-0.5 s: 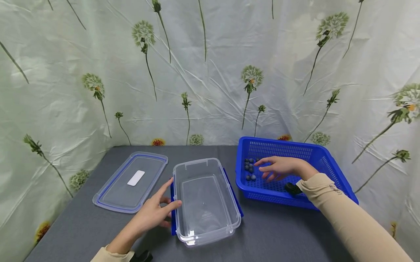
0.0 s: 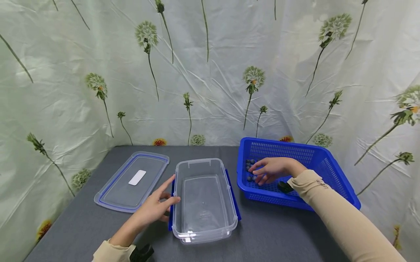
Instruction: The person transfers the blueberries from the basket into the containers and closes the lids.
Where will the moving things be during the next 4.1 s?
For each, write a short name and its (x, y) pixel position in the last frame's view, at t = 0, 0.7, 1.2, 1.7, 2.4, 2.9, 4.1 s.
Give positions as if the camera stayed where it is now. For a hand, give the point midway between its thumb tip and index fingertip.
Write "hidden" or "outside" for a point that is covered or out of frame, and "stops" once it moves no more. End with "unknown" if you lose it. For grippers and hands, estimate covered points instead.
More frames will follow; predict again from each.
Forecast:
blueberry: (249, 178) hidden hidden (248, 175) (256, 159) (251, 152) (201, 163)
right hand: (251, 173) (247, 178) (246, 178) (247, 174) (257, 160) (252, 152) (200, 162)

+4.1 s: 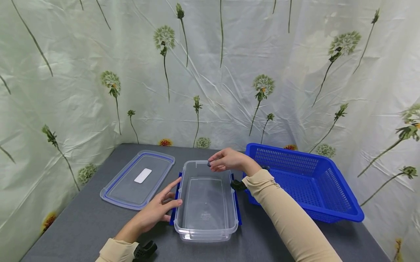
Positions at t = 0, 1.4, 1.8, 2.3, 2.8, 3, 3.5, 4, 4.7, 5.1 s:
blueberry: (209, 164) (190, 180) stops
right hand: (208, 164) (194, 174) (201, 170) (215, 163) (233, 158) (241, 158) (251, 161) (256, 168) (258, 175) (258, 177)

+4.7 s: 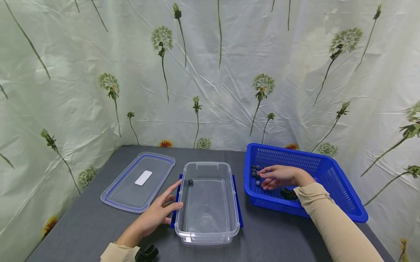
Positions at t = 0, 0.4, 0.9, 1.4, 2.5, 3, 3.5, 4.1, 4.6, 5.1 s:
blueberry: (258, 183) (258, 183) (258, 183) (257, 182) (258, 175) (257, 169) (254, 164) (248, 161) (239, 159) (227, 162)
right hand: (259, 176) (259, 178) (257, 179) (256, 180) (258, 172) (257, 167) (255, 161) (248, 158) (239, 157) (227, 160)

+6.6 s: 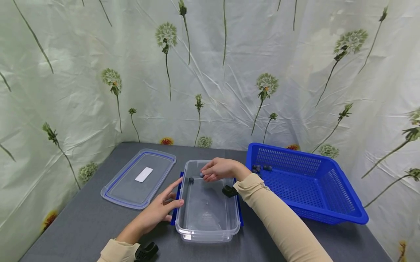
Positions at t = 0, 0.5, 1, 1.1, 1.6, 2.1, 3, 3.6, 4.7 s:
right hand: (200, 173) (196, 175) (196, 174) (197, 173) (205, 168) (216, 163) (238, 157) (248, 156) (257, 166)

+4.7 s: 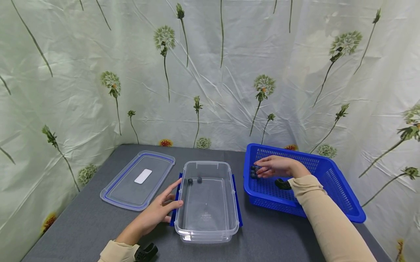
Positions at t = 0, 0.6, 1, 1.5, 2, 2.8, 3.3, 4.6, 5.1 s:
blueberry: (253, 175) (253, 175) (252, 175) (253, 174) (254, 174) (253, 167) (255, 164) (246, 156) (231, 160)
right hand: (255, 166) (253, 172) (250, 174) (249, 174) (251, 174) (252, 165) (254, 161) (245, 154) (230, 158)

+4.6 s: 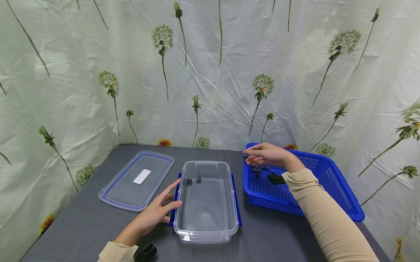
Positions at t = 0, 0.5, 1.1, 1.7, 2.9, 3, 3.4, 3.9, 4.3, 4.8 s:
blueberry: (245, 156) (230, 160) (217, 167) (208, 173) (200, 183) stops
right hand: (244, 154) (229, 158) (214, 165) (205, 171) (209, 160) (212, 158) (228, 152) (249, 151) (262, 154) (269, 162)

